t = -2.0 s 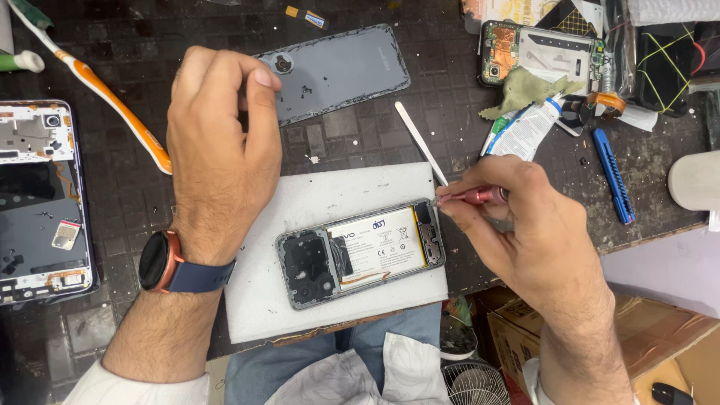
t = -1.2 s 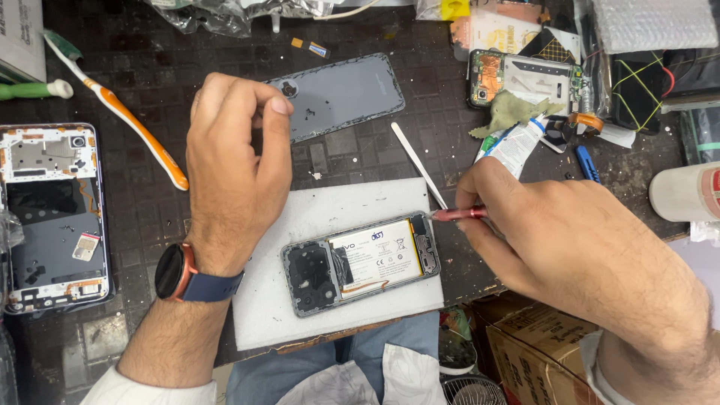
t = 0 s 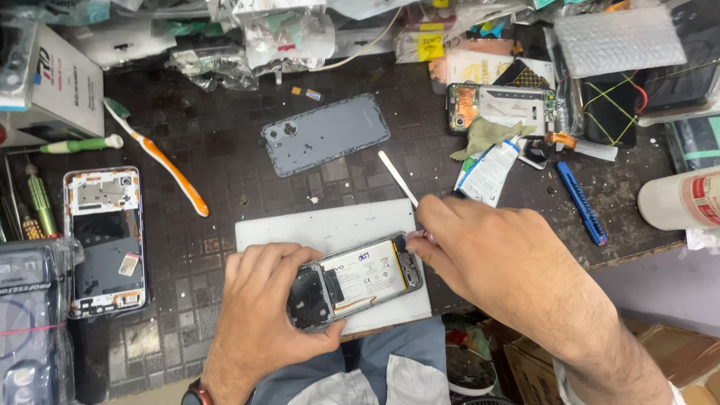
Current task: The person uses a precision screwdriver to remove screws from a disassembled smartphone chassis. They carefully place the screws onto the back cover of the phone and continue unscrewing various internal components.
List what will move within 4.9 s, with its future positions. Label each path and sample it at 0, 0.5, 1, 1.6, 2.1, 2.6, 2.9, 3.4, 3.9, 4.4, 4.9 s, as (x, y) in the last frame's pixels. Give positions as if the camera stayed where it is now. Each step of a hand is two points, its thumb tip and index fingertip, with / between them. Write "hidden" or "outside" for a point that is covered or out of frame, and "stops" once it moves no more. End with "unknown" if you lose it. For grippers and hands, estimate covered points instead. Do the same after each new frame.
red precision screwdriver: (423, 234) hidden hidden (431, 235) (427, 233) (423, 232) (428, 233) (407, 199) (327, 142) (331, 139) (356, 127)
right hand: (416, 245)/(440, 226) (411, 259)/(411, 248) (415, 231)/(453, 224) (428, 251)/(445, 226) (429, 244)/(445, 225) (416, 239)/(442, 223) (411, 241)/(447, 227) (399, 215)/(400, 172) (316, 148)/(326, 114) (321, 142)/(332, 110) (350, 122)/(372, 90)

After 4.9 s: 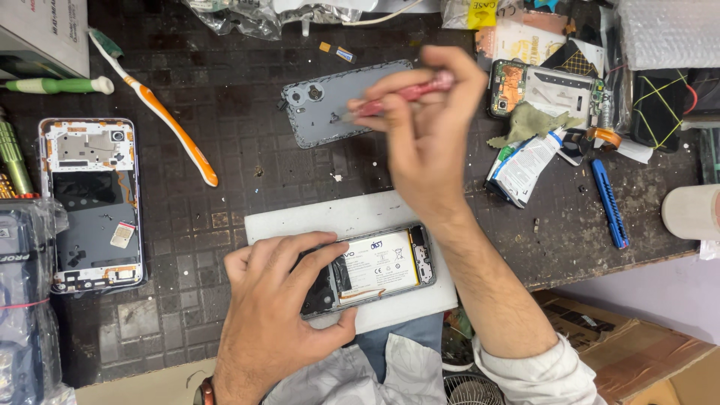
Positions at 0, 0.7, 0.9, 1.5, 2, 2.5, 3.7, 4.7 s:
red precision screwdriver: (399, 97) (486, 246) (488, 246) (489, 247) (496, 261) (451, 270) (459, 266) (458, 264)
right hand: (393, 90)/(426, 53) (465, 248)/(515, 218) (464, 249)/(516, 218) (466, 247)/(517, 218) (466, 258)/(529, 242) (452, 286)/(456, 276) (466, 284)/(504, 270) (461, 280)/(492, 263)

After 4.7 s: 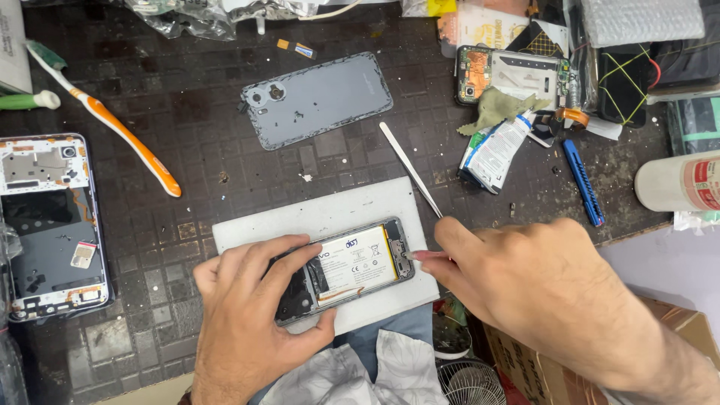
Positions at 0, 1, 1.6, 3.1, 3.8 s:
red precision screwdriver: (432, 255) (439, 251) (386, 165) (349, 125) (349, 133)
right hand: (435, 272)/(466, 252) (426, 271)/(451, 241) (386, 168)/(409, 149) (344, 126)/(361, 117) (346, 133)/(364, 118)

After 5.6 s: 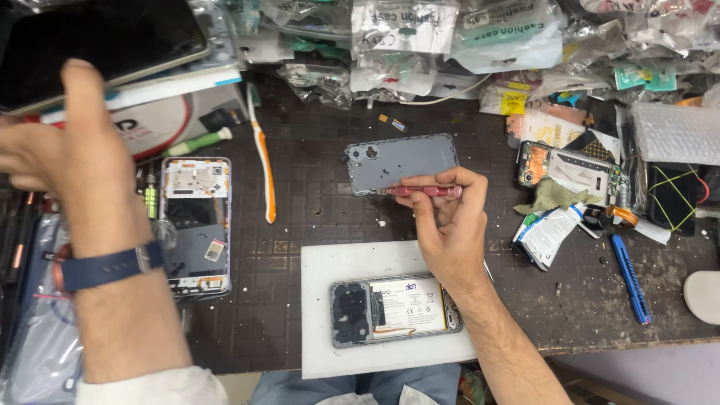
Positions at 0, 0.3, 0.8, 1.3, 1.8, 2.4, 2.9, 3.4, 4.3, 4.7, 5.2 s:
red precision screwdriver: (422, 191) (416, 192) (414, 188) (411, 191) (410, 191) (406, 192) (406, 193) (409, 195) (412, 192) (465, 187) (468, 216)
black-screen smartphone: hidden (105, 66) (116, 78) (111, 64) (110, 44) (40, 5) outside (68, 26) stops
right hand: (418, 191)/(437, 179) (413, 192)/(432, 178) (413, 190)/(432, 176) (409, 192)/(428, 177) (408, 192)/(424, 178) (403, 192)/(420, 177) (404, 193)/(421, 179) (405, 197)/(423, 181) (410, 196)/(430, 180) (464, 191)/(508, 163) (448, 225)/(510, 187)

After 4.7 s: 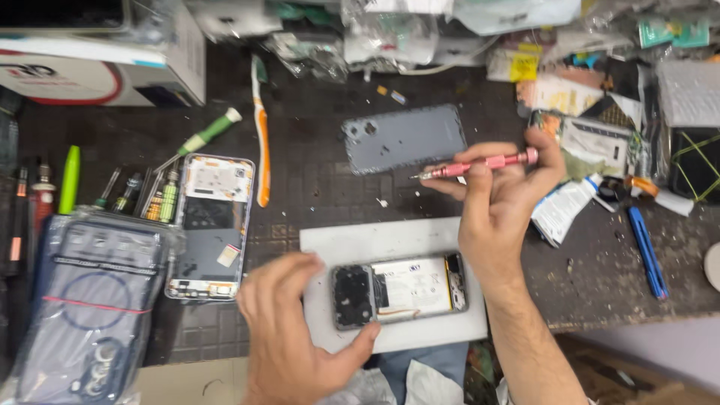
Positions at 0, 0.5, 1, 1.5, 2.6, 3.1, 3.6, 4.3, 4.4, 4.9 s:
red precision screwdriver: (475, 166) (478, 199) (442, 268) (428, 288) (408, 305) (407, 312) (354, 339) hidden hidden hidden
left hand: (369, 323)/(315, 268) (382, 334)/(333, 258) (376, 329)/(332, 256) (374, 329)/(331, 257) (373, 325)/(331, 258) (371, 327)/(333, 257) (364, 323)/(333, 255) (366, 323)/(332, 256) stops
right hand: (474, 171)/(523, 140) (455, 208)/(524, 166) (419, 283)/(476, 233) (405, 303)/(461, 251) (387, 321)/(432, 271) (384, 323)/(431, 285) (359, 391)/(344, 373) (363, 350)/(392, 329) (374, 346)/(391, 323) (372, 356)/(399, 332)

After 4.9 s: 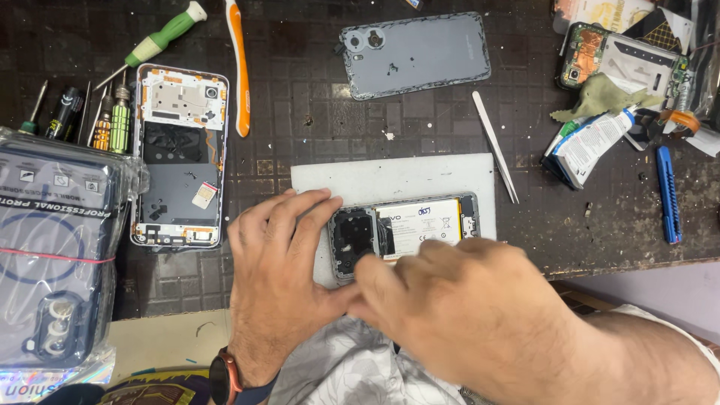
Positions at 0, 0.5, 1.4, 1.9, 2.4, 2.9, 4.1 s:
red precision screwdriver: hidden hidden hidden (391, 189) (416, 57) (396, 61) (476, 26)
open phone chassis with white battery: (404, 236) (403, 235) (408, 234) (408, 232) (411, 227) (417, 226) (411, 223)
left hand: (375, 273)/(335, 202) (379, 279)/(333, 201) (365, 269)/(337, 200) (375, 271)/(336, 198) (384, 272)/(343, 196) (387, 269)/(343, 192) (374, 307)/(331, 259)
right hand: (380, 314)/(410, 288) (383, 290)/(427, 282) (363, 307)/(400, 300) (377, 207)/(364, 177) (394, 71)/(401, 54) (397, 63)/(411, 60) (449, 29)/(455, 28)

